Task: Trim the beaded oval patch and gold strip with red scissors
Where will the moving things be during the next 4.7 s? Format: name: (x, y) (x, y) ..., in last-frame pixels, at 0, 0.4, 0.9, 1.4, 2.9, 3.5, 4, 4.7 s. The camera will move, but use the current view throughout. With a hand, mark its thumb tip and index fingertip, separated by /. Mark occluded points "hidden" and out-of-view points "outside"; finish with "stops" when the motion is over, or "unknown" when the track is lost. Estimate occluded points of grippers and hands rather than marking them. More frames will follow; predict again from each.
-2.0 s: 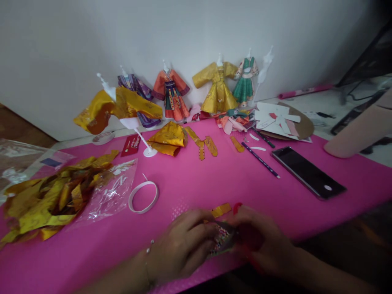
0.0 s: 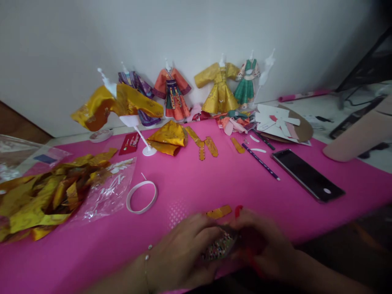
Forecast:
left hand: (226, 262)/(230, 242) (231, 260)/(235, 247) (229, 259)/(238, 250) (235, 255)/(238, 248) (231, 260)/(234, 245) (228, 255)/(235, 246) (233, 261)/(235, 242) (210, 237)/(219, 235)

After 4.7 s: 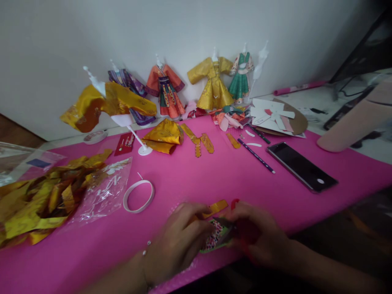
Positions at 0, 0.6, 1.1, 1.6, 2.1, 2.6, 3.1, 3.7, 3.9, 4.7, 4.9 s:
red-handled scissors: (236, 229) (237, 229) (236, 233) (250, 207) (235, 224) (249, 237) (238, 255) (241, 257) (241, 257) stops
beaded green oval patch: (214, 235) (216, 234) (211, 240) (216, 203) (201, 225) (183, 222) (184, 239) (187, 240) stops
left hand: (205, 232)/(214, 230) (203, 230)/(209, 234) (183, 218)/(189, 220) (164, 186)/(168, 190) (209, 239)/(211, 218) (183, 225)/(185, 217) (187, 242)/(192, 233) (190, 243)/(196, 233) stops
right hand: (229, 237)/(226, 223) (228, 236)/(225, 222) (227, 245)/(223, 225) (229, 205)/(230, 189) (213, 229)/(222, 211) (256, 245)/(238, 243) (262, 260)/(232, 255) (262, 260)/(235, 259) (261, 260)/(235, 259) (258, 259)/(231, 257) (258, 259)/(230, 256)

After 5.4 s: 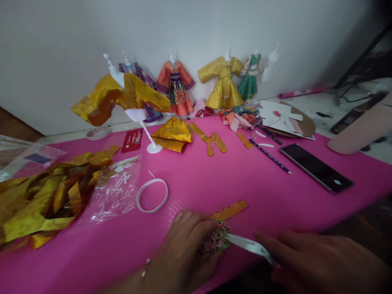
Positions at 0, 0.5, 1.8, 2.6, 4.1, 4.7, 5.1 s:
left hand: (213, 242)/(221, 231) (214, 242)/(222, 230) (214, 243)/(222, 236) (216, 239)/(229, 239) (218, 239)/(228, 237) (222, 241)/(226, 235) (222, 241)/(226, 234)
right hand: (294, 253)/(265, 257) (292, 256)/(258, 249) (289, 256)/(263, 254) (293, 258)/(266, 260) (292, 253)/(263, 253) (289, 257)/(259, 251) (290, 251)/(267, 259)

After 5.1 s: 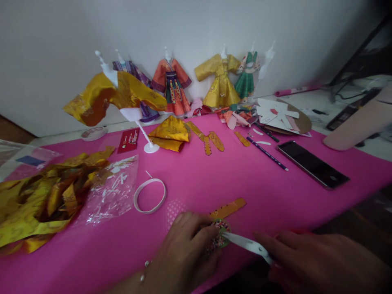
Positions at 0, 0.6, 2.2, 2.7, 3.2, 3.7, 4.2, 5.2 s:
red-handled scissors: (265, 254) (264, 253) hidden hidden hidden (260, 234) (258, 235) (256, 236)
beaded green oval patch: (212, 236) (212, 236) (212, 240) (210, 238) (195, 209) (192, 206) stops
left hand: (220, 240)/(224, 233) (216, 238)/(221, 232) (211, 240)/(220, 232) (211, 240)/(218, 232) (197, 213)/(199, 206) (191, 211)/(200, 203) (213, 235)/(223, 238) (217, 241)/(221, 241)
right hand: (288, 247)/(265, 256) (292, 256)/(267, 258) unknown

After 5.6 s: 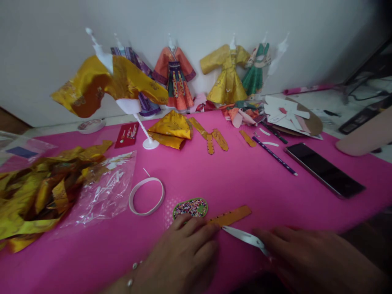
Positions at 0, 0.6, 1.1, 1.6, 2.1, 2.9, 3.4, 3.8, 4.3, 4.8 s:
red-handled scissors: (260, 245) (264, 241) (265, 242) (266, 250) (279, 275) (276, 271) (275, 269) (272, 239) (266, 244) (265, 244)
beaded green oval patch: (190, 209) (190, 209) (194, 211) (206, 230) (218, 249) (220, 251) (218, 247) (195, 211) (194, 208) (191, 208)
left hand: (219, 249)/(221, 250) (218, 254)/(219, 255) (188, 220)/(202, 209) (199, 238)/(213, 226) (214, 256)/(230, 252) (213, 258)/(230, 253) (211, 254)/(228, 249) (194, 218)/(201, 207) (192, 219)/(202, 206) (221, 261)/(225, 248)
right hand: (279, 251)/(258, 248) (284, 247)/(263, 247) (284, 246)/(261, 246) (288, 258)/(261, 250) (305, 275)/(269, 267) unknown

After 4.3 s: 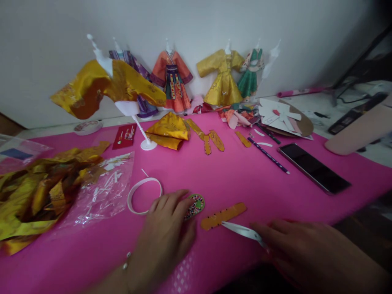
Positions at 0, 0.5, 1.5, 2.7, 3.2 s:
red-handled scissors: (260, 239) (259, 240) (258, 240) (260, 240) (257, 257)
left hand: (190, 216)/(199, 204) (218, 257)/(221, 244) (221, 258)/(221, 243) (217, 251)/(221, 247) (189, 216)/(200, 206)

